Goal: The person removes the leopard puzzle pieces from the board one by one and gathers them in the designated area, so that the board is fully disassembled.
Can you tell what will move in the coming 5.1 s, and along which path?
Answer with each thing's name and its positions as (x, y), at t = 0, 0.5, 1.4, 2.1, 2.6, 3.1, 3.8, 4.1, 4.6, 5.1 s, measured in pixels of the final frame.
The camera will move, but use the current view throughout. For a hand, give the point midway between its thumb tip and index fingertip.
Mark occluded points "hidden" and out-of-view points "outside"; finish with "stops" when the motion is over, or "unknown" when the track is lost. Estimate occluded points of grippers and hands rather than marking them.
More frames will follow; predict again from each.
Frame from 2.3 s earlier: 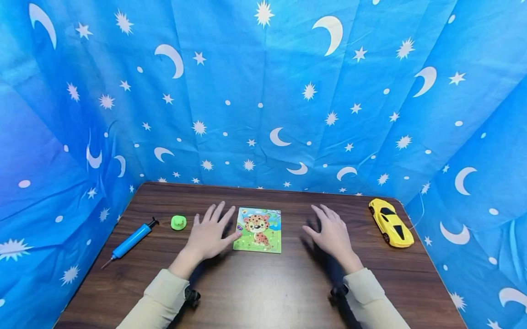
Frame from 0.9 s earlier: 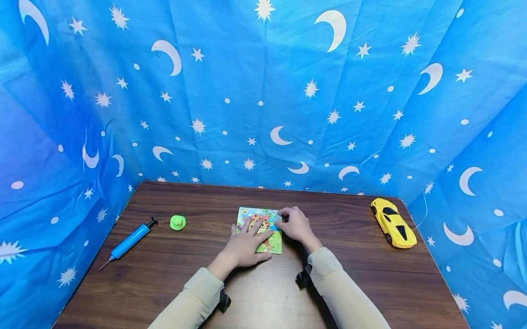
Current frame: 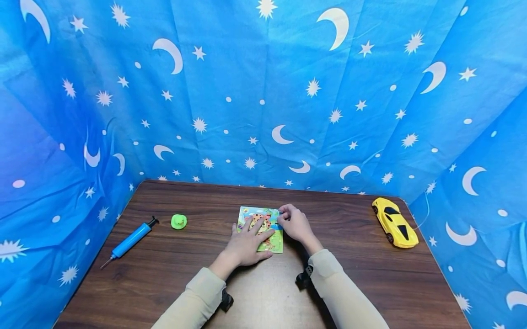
blue-green corner puzzle piece: (276, 216) (282, 216) (330, 221) stops
right hand: (282, 214) (293, 212) (339, 218) (338, 219) (305, 218) (277, 218) (272, 220) (273, 219) (273, 217) (272, 214)

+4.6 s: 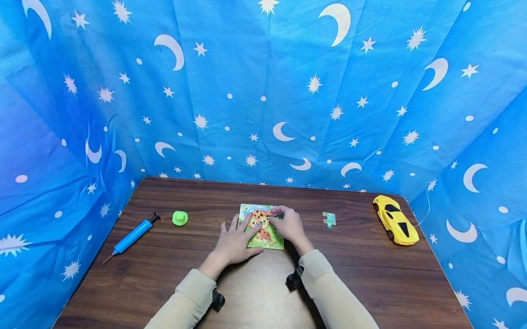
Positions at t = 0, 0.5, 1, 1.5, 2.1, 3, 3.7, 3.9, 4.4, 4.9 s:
leopard forehead puzzle piece: (263, 213) (263, 213) (263, 213) (275, 210) (301, 211) (311, 213) stops
right hand: (274, 214) (273, 212) (274, 211) (287, 209) (312, 210) (326, 212) (310, 211) (300, 212) (268, 215) (256, 216)

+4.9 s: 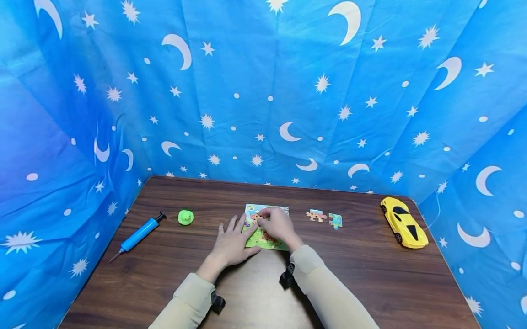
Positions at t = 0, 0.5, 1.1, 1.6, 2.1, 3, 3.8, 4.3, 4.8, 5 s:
sky and ear corner puzzle piece: (253, 212) (253, 212) (253, 212) (254, 212) (256, 212) (287, 211) (299, 213) stops
right hand: (261, 216) (261, 217) (263, 218) (263, 216) (264, 213) (296, 212) (308, 214) (304, 216) (288, 227) (286, 229)

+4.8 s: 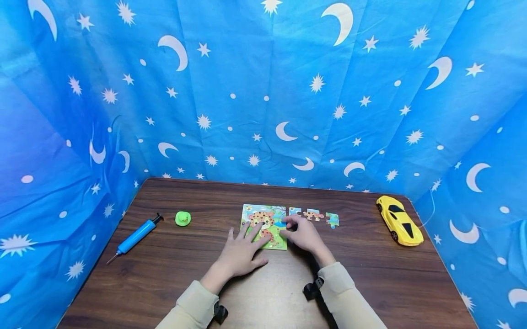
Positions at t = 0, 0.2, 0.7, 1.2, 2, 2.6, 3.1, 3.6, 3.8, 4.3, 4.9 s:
blue-green edge puzzle piece: (278, 228) (278, 228) (279, 228) (279, 226) (278, 226) (292, 227) (322, 233) (333, 236) stops
right hand: (285, 226) (283, 229) (283, 228) (283, 228) (285, 221) (302, 221) (331, 227) (343, 232) (344, 233) (344, 231) (326, 225)

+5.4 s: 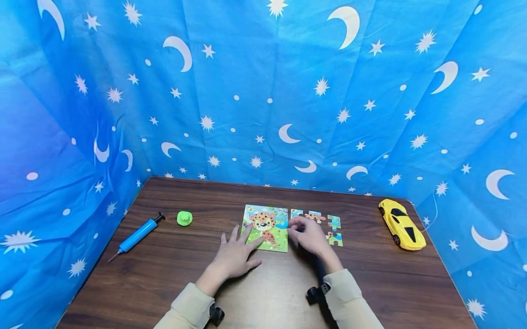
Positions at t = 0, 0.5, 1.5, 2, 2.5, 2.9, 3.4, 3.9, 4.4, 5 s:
leopard face puzzle piece: (266, 227) (266, 227) (266, 225) (267, 224) (270, 224) (285, 226) (313, 232) stops
right hand: (292, 226) (274, 227) (272, 226) (274, 223) (278, 222) (295, 224) (323, 228) (328, 231) (329, 229) (307, 225)

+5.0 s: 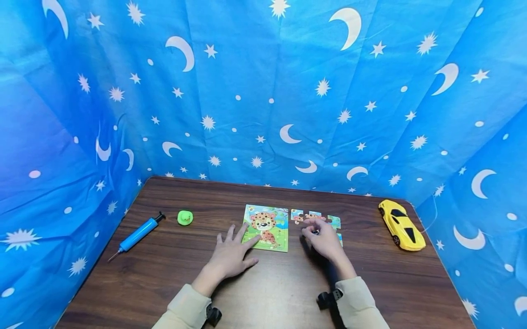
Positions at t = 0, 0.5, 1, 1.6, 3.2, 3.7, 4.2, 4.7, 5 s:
green edge puzzle piece: (252, 226) (252, 226) (252, 226) (252, 226) (254, 226) (254, 226) (255, 225) (271, 223) (285, 224)
right hand: (307, 225) (279, 225) (265, 229) (263, 229) (264, 224) (265, 224) (265, 222) (281, 221) (298, 222)

